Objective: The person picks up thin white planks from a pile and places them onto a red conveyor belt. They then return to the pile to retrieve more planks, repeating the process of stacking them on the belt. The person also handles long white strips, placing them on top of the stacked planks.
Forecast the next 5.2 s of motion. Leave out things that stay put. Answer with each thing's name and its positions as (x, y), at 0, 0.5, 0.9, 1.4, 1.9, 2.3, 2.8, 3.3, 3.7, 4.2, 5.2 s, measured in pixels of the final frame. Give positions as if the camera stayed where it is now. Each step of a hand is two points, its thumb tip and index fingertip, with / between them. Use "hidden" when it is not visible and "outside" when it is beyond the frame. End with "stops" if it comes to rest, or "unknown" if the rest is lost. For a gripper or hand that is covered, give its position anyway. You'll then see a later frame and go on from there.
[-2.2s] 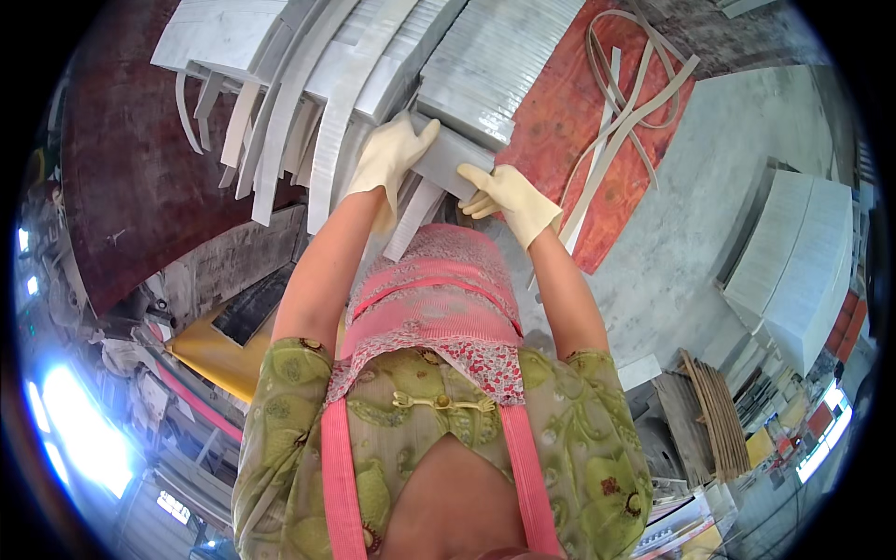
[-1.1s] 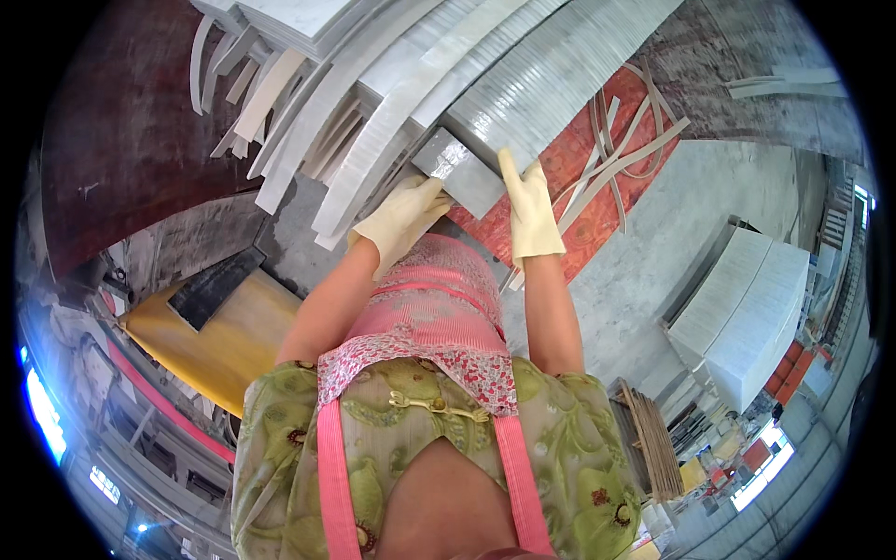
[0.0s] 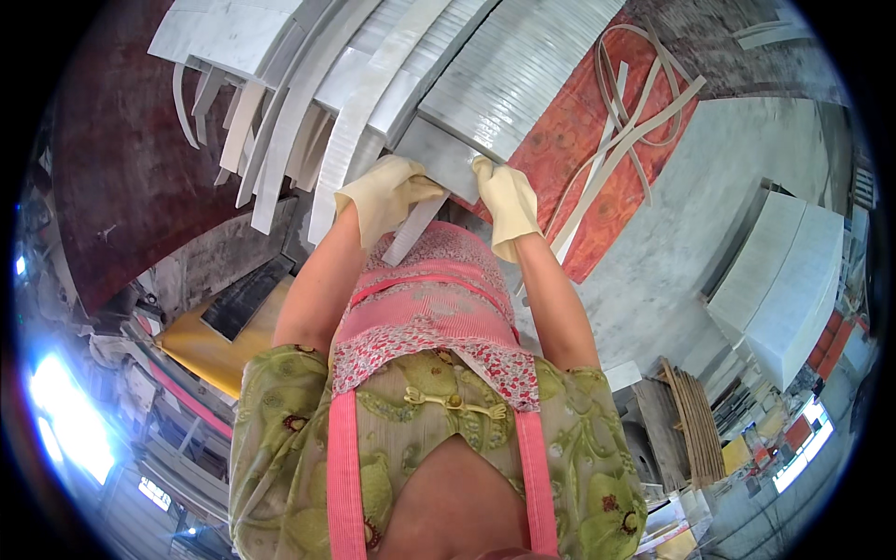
left hand: (424, 176)/(433, 177) (405, 192)/(417, 188) (405, 190)/(418, 185) (402, 181)/(410, 179) (391, 152)/(389, 157) (374, 169)/(377, 173) (374, 183)/(374, 190) (379, 188)/(379, 193) (395, 184)/(395, 186) (409, 152)/(394, 125) (449, 129)/(415, 103)
right hand: (481, 158)/(490, 177) (494, 197)/(480, 217) (477, 205)/(469, 230) (551, 252)/(538, 253) (548, 220)/(520, 221) (535, 186)/(503, 194) (508, 199)/(478, 208) (503, 198)/(474, 207) (513, 187)/(484, 207) (493, 148)/(487, 175) (501, 146)/(496, 175)

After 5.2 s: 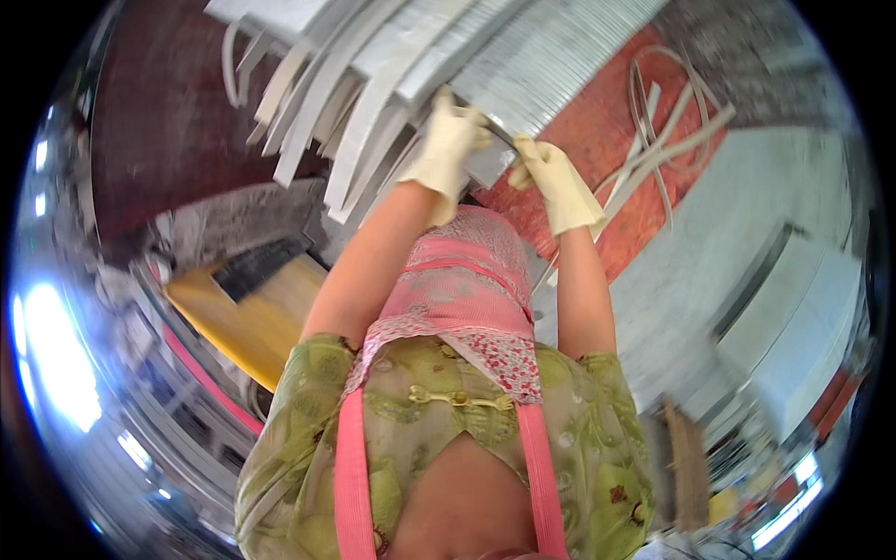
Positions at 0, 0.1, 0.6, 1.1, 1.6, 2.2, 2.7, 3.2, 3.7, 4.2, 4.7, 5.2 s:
small white marble tile: (490, 126) (502, 121) (502, 121) (495, 119) (500, 108) (509, 111) (478, 176) (436, 191) (521, 182) (584, 207) (528, 180) (488, 139)
left hand: (474, 115)/(446, 90) (496, 123)/(477, 98) (478, 147)/(473, 130) (466, 106)/(467, 101) (466, 93)/(459, 81) (477, 86)/(469, 76) (450, 146)/(457, 135) (398, 155)/(420, 156) (440, 170)/(452, 171) (467, 180)/(469, 180) (463, 190)/(459, 211) (456, 176)/(467, 179)
right hand: (522, 136)/(516, 166) (524, 135)/(517, 164) (531, 139)/(528, 162) (520, 142)/(525, 169) (531, 139)/(550, 164) (543, 132)/(546, 150) (501, 212)/(520, 215) (486, 122)/(496, 86) (522, 213)/(523, 197) (582, 221)/(572, 212) (543, 190)/(523, 196) (560, 127)/(550, 159)

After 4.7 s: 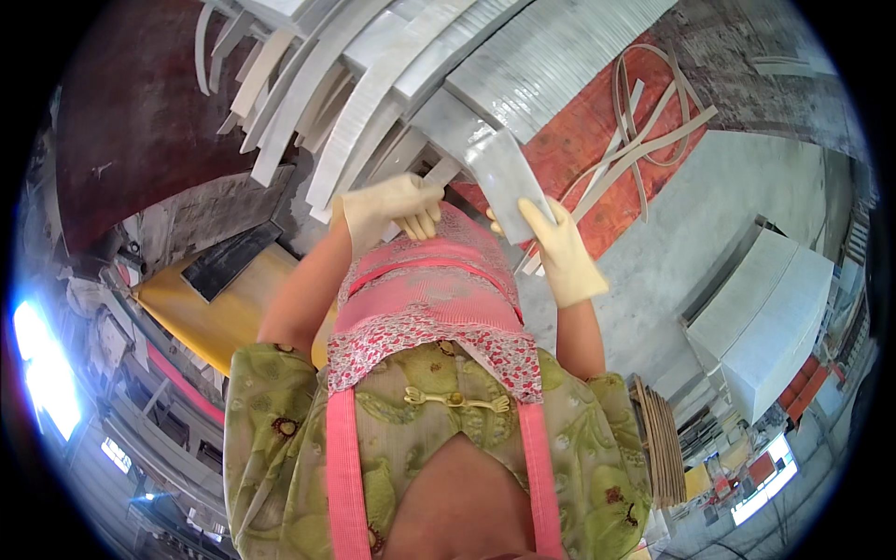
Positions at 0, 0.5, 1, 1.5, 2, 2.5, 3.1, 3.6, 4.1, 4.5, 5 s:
small white marble tile: (510, 185) (468, 140) (465, 128) (498, 133) stops
left hand: (440, 191)/(435, 211) (435, 179)/(445, 180) (461, 147)/(469, 148) (431, 122)/(426, 109) (420, 96)/(403, 92) (407, 99)/(407, 89) (409, 101)/(404, 95) (420, 99)/(418, 99) (419, 93)/(419, 96) (420, 94)/(421, 93) (382, 146)/(393, 145)
right hand: (525, 198)/(503, 201) (546, 133)/(531, 162) (496, 150)/(500, 163) (503, 160)/(497, 168) (481, 111)/(480, 120) (484, 106)/(482, 126) (477, 96)/(476, 113) (482, 102)/(476, 112) (487, 101)/(490, 116) (493, 113)/(496, 124) (522, 198)/(509, 192)

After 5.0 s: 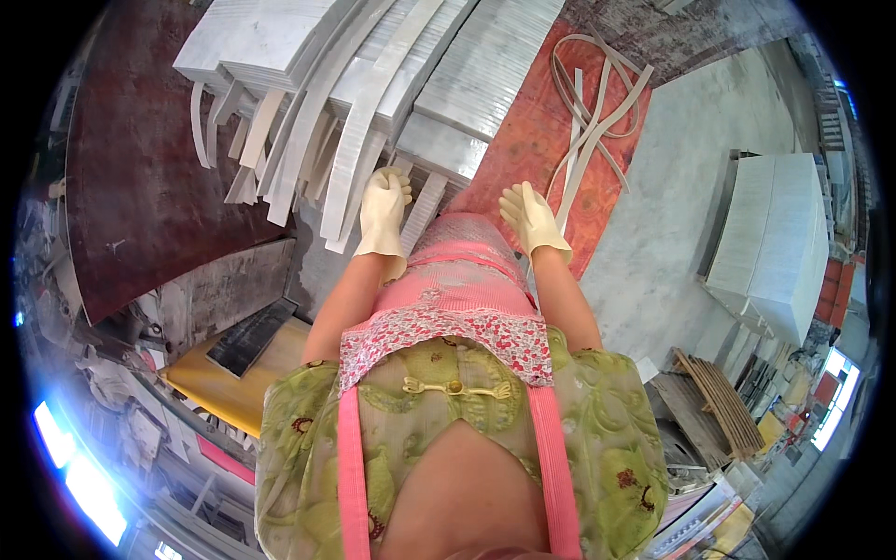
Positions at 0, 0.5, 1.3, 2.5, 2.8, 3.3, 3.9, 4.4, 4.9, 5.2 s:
left hand: (393, 166)/(401, 165) (411, 185)/(418, 188) (410, 151)/(416, 157) (408, 194)/(411, 198) (437, 145)/(433, 167) (439, 141)/(431, 164) (438, 142)/(433, 164) (438, 141)/(434, 168) (441, 137)/(434, 169) (399, 224)/(408, 243)
right hand: (527, 177)/(513, 182) (504, 190)/(495, 193) (482, 154)/(477, 163) (511, 174)/(502, 166) (526, 151)/(516, 144) (511, 127)/(499, 121) (503, 134)/(494, 135) (538, 153)/(525, 153) (576, 232)/(567, 233) (567, 222)/(561, 223)

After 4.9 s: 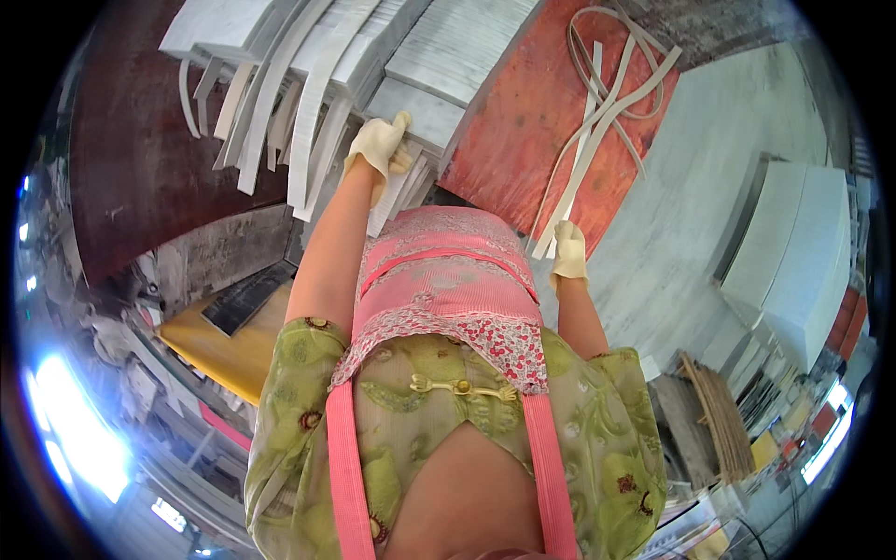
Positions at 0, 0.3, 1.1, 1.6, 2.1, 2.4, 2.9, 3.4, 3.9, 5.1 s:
left hand: (410, 114)/(404, 147) (366, 203)/(379, 222) (259, 400)/(256, 400) (248, 416)/(242, 423) (257, 422)/(251, 427) (250, 431)/(261, 430) (253, 429)/(253, 433) (246, 422)/(243, 425) (201, 411)/(203, 400) (195, 411)/(206, 397)
right hand: (564, 222)/(557, 222) (559, 210)/(555, 210) (488, 208)/(490, 203) (439, 249)/(442, 242) (326, 260)/(332, 255) (288, 246)/(298, 235) (188, 330)/(192, 327) (216, 400)/(197, 397) (205, 405)/(204, 398) (194, 399)/(196, 393)

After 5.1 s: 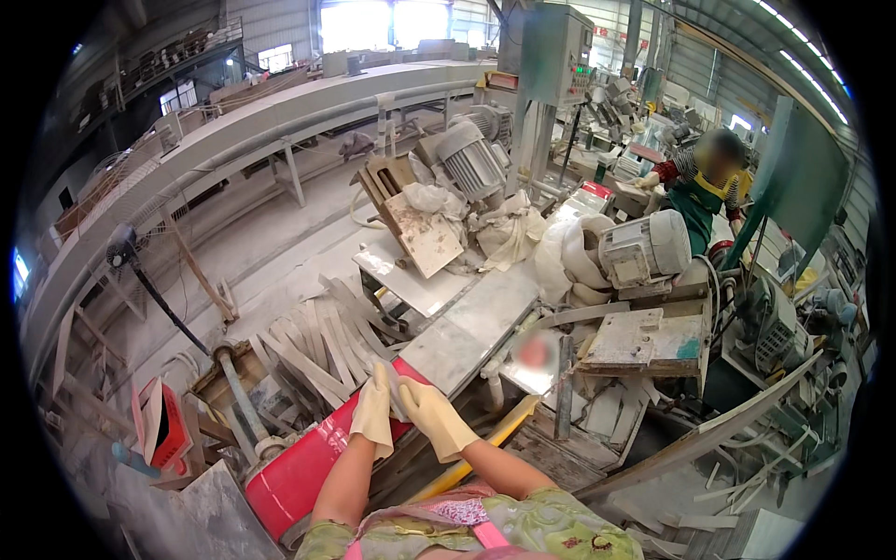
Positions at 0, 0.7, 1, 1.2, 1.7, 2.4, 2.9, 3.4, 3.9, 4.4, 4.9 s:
bunch of white marble tiles: (391, 391) (402, 359) (411, 358) (413, 357) (411, 354) (411, 358) (414, 362) (410, 365) (406, 365) (406, 367) (401, 370)
small white marble tile: hidden (431, 349) (452, 332) (449, 333) (468, 311) (468, 311) hidden hidden hidden hidden hidden
small white marble tile: hidden hidden hidden hidden hidden (446, 346) (485, 308) (500, 296) hidden hidden hidden
small white marble tile: hidden hidden hidden hidden hidden hidden hidden (431, 355) (497, 298) (511, 284) hidden
small white marble tile: hidden hidden hidden hidden hidden hidden hidden hidden hidden (447, 350) (505, 289)
left hand: (383, 370)/(388, 378) (407, 374)/(397, 365) (426, 362)/(400, 358) (430, 357)/(402, 361) (432, 352)/(390, 343) (431, 354)/(394, 344) (431, 362)/(384, 348) (428, 363)/(382, 349) (428, 368)/(376, 350) (427, 365)/(376, 348) (425, 372)/(373, 350)
right hand: (405, 386)/(406, 380) (440, 354)/(437, 358) (442, 361)/(455, 342) (448, 362)/(457, 338) (440, 365)/(433, 372) (469, 341)/(464, 353) (484, 328)/(494, 304) (448, 356)/(442, 368) (495, 315)/(509, 294) (469, 349)/(465, 361) (480, 312)/(495, 291)

